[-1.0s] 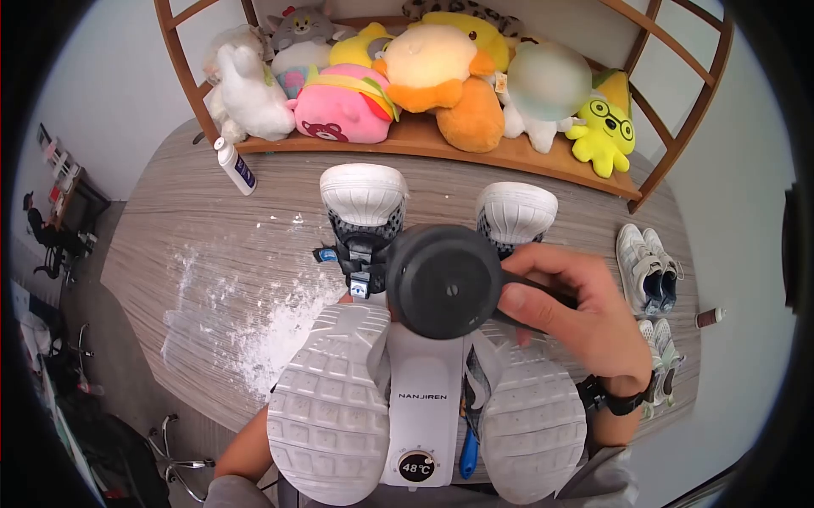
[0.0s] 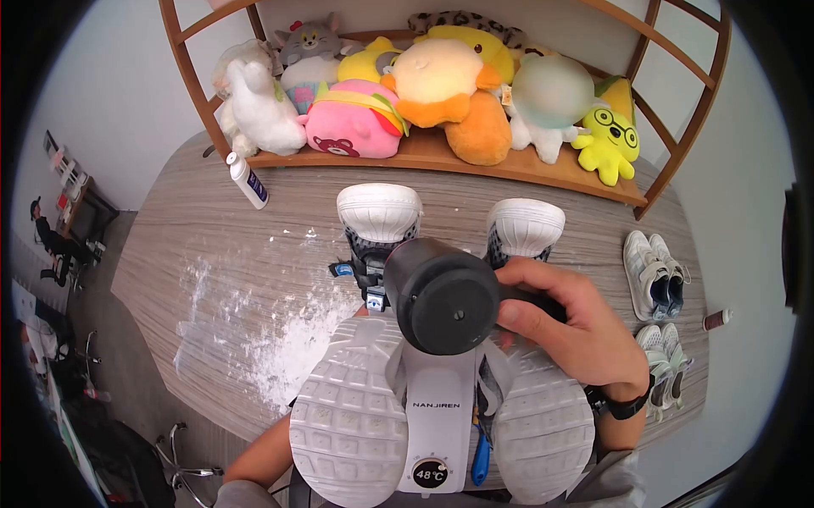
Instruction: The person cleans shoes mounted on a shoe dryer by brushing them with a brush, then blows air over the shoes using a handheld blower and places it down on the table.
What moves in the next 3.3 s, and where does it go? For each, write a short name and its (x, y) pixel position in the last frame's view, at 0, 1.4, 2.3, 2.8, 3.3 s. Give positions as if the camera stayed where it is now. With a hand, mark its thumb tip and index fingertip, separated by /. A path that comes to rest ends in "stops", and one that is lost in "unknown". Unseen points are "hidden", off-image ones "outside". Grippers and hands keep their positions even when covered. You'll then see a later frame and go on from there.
black handheld air blower: (452, 301) (277, 257) (332, 305) (362, 302) (365, 293)
left hand: (441, 329)/(441, 312) (378, 329)/(398, 318) (371, 336)/(391, 309) (367, 333)/(393, 314) (364, 334)/(392, 314)
right hand: (494, 314)/(481, 299) (294, 261)/(376, 284) (353, 326)/(420, 315) (393, 323)/(440, 310) (400, 319)/(423, 306)

